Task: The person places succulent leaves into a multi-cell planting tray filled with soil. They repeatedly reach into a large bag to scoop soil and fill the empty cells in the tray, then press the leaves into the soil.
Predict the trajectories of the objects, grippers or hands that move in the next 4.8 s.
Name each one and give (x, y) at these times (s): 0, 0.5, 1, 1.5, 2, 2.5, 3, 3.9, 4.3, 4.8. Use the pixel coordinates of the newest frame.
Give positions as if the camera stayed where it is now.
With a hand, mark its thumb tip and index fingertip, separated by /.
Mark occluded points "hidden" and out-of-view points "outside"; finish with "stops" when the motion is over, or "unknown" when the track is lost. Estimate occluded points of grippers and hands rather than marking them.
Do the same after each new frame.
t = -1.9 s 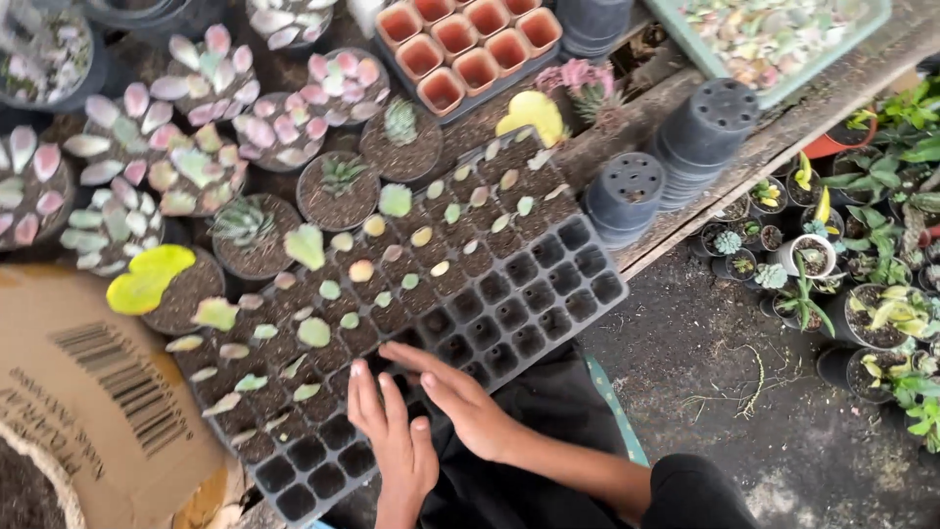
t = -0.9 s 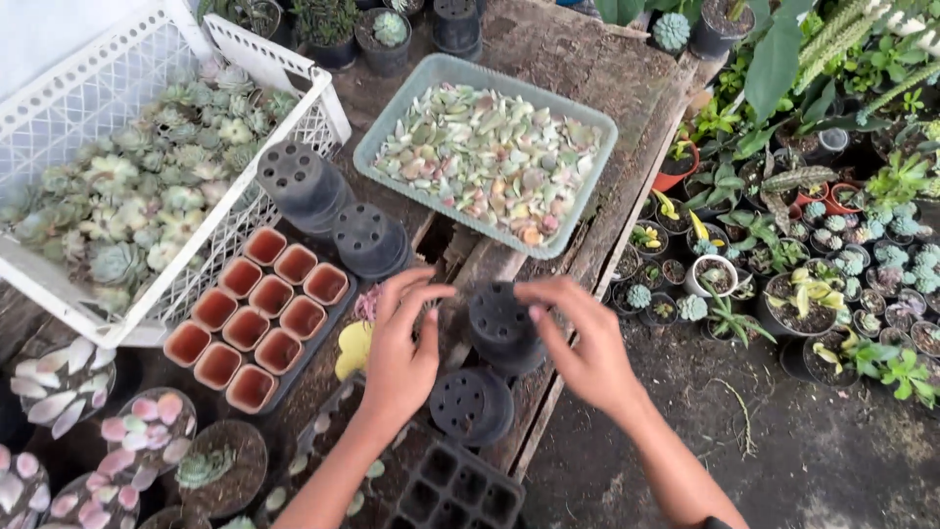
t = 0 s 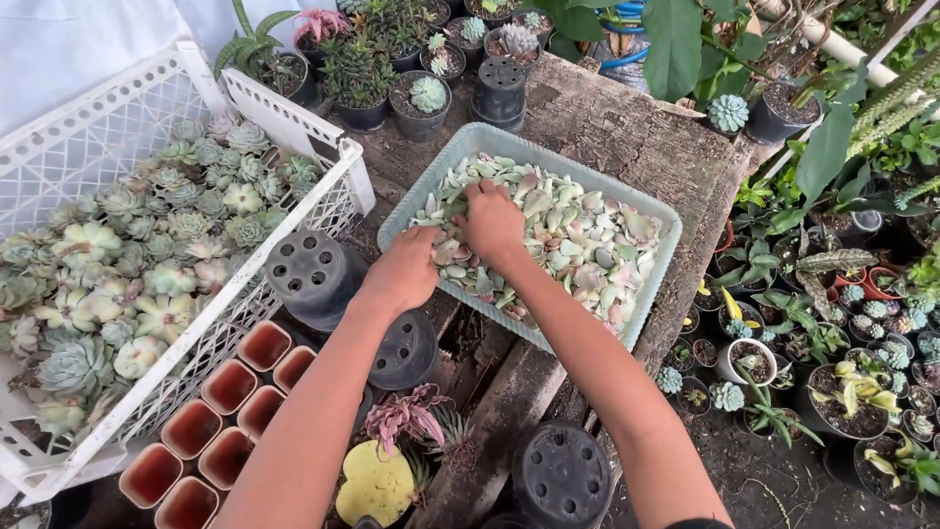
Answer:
green succulent leaf: hidden (473, 209) (474, 343) outside outside outside outside outside outside outside
left hand: (427, 253)/(436, 230) (426, 249)/(435, 225) (449, 341)/(465, 333) outside outside outside outside outside outside outside
right hand: (457, 219)/(467, 199) (458, 219)/(463, 210) (499, 342)/(488, 322) outside outside outside outside outside outside outside

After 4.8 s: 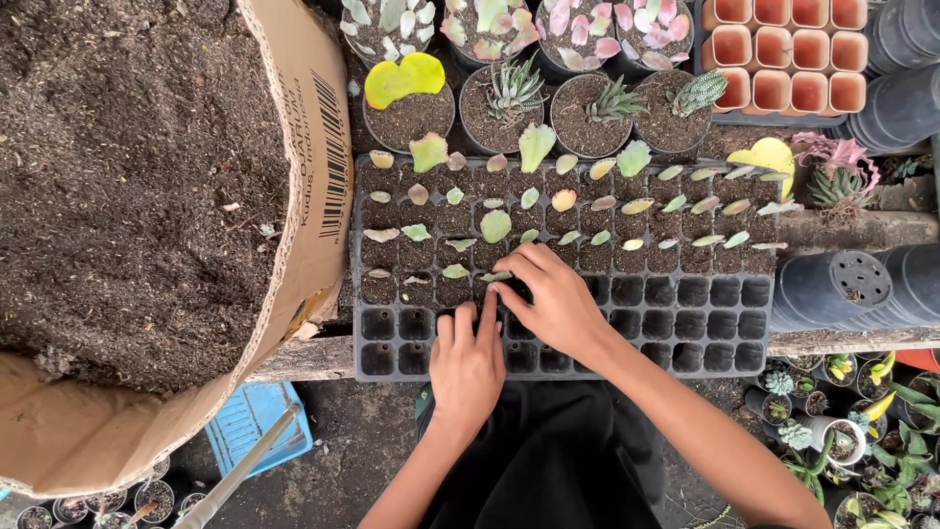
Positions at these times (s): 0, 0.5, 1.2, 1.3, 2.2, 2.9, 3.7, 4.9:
handful of dark soil: hidden hidden hidden hidden hidden (136, 285) (178, 347) (537, 293)
left hand: (494, 325)/(490, 293) (482, 324)/(479, 288) (462, 355)/(472, 298) (461, 363)/(478, 319) (44, 243)/(72, 227) (52, 243)/(58, 225) outside/(112, 256) (504, 330)/(516, 294)
right hand: (503, 281)/(499, 274) (521, 333)/(503, 307) (500, 356)/(489, 310) (491, 366)/(482, 327) (151, 307)/(128, 258) (169, 285)/(176, 273) (157, 387)/(119, 361) (553, 301)/(532, 276)

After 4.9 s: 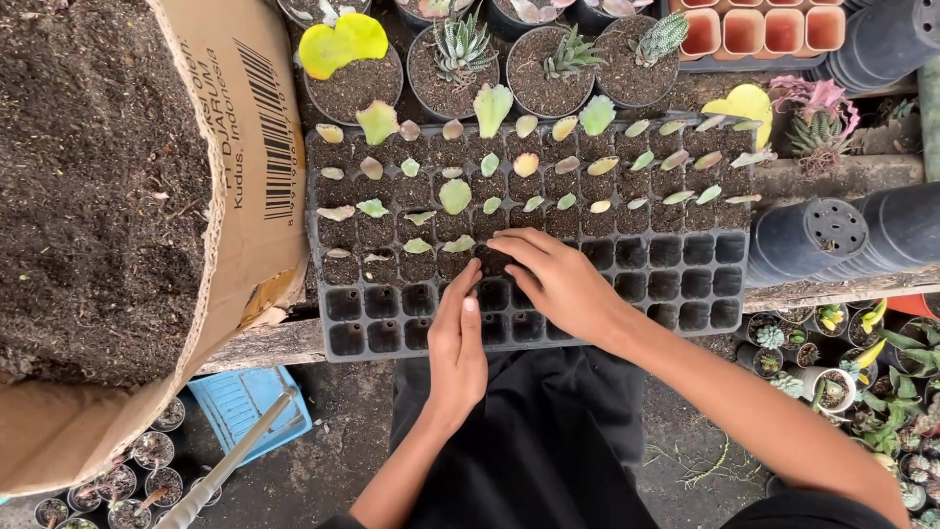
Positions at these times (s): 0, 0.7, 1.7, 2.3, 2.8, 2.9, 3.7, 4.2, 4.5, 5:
left hand: (459, 300)/(473, 262) (478, 301)/(479, 261) (493, 307)/(485, 264) (497, 313)/(494, 271) (495, 316)/(491, 273) (495, 317)/(492, 274) (629, 268)/(660, 228) outside outside outside
right hand: (513, 268)/(492, 243) (502, 308)/(489, 260) (496, 305)/(481, 262) (506, 307)/(492, 264) (500, 303)/(481, 264) (501, 303)/(482, 264) (668, 287)/(711, 231) outside outside outside

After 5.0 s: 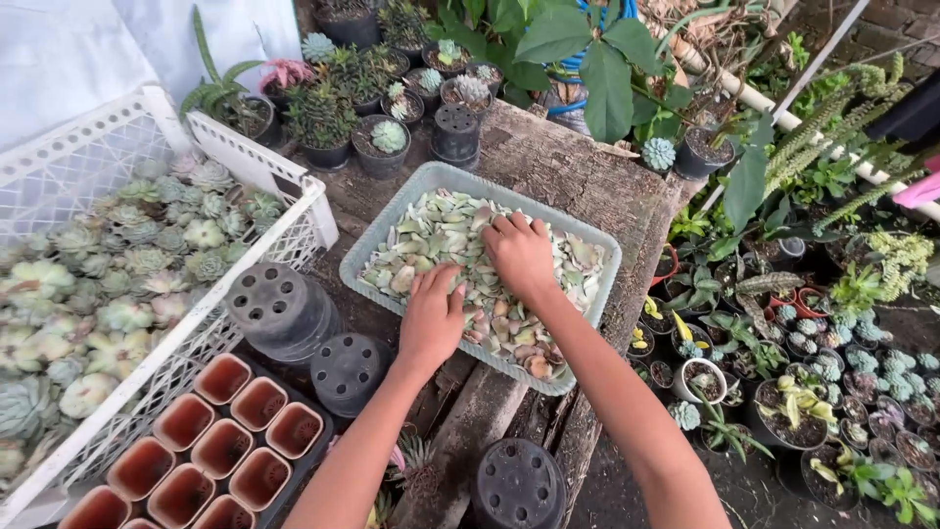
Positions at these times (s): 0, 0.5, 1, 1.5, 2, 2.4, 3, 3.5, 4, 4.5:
broad pale green succulent leaf: hidden (451, 479) outside outside outside outside outside outside outside outside
left hand: (460, 283)/(461, 266) (415, 508)/(435, 450) outside outside outside outside outside outside outside outside
right hand: (489, 235)/(494, 241) outside/(438, 523) unknown

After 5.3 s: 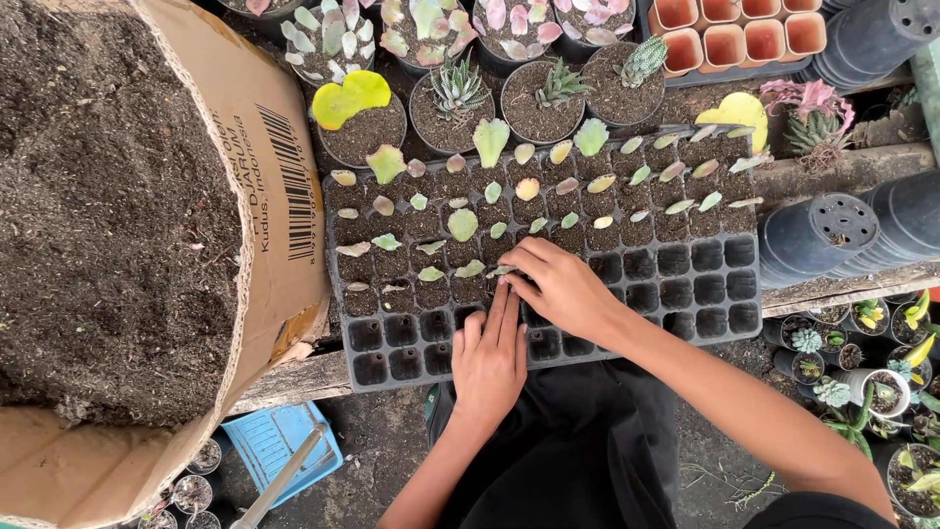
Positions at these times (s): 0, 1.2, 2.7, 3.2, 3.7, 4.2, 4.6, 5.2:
left hand: (521, 326)/(514, 291) (512, 325)/(511, 292) outside/(11, 285) outside/(75, 287) outside/(57, 275) outside/(62, 269) (13, 328)/(87, 273) outside/(80, 273)
right hand: (511, 273)/(507, 266) (534, 299)/(526, 281) (162, 351)/(106, 286) (199, 338)/(186, 325) (170, 315)/(178, 321) (164, 286)/(161, 295) (178, 305)/(195, 324) (161, 301)/(172, 319)

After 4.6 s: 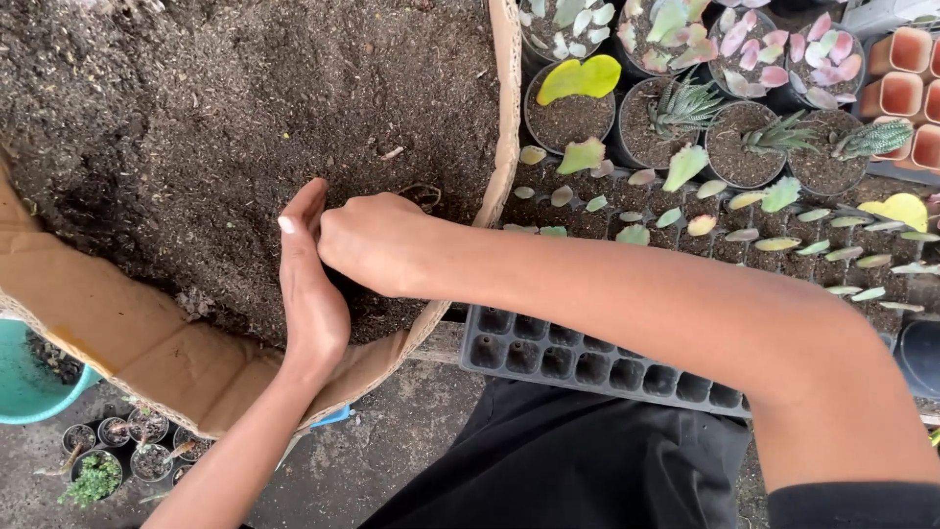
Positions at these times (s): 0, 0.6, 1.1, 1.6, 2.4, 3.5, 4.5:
handful of dark soil: hidden hidden (316, 282) (662, 381) (681, 324) hidden hidden
left hand: (277, 225)/(317, 184) (267, 227)/(316, 182) (208, 286)/(291, 196) (604, 472)/(613, 338) (708, 369)/(697, 334) (716, 376)/(694, 331) (728, 380)/(718, 331)
right hand: (359, 238)/(367, 261) (356, 230)/(357, 251) (343, 290)/(322, 288) (656, 418)/(616, 388) (703, 332)/(687, 323) (689, 378)/(701, 323) (712, 375)/(704, 328)

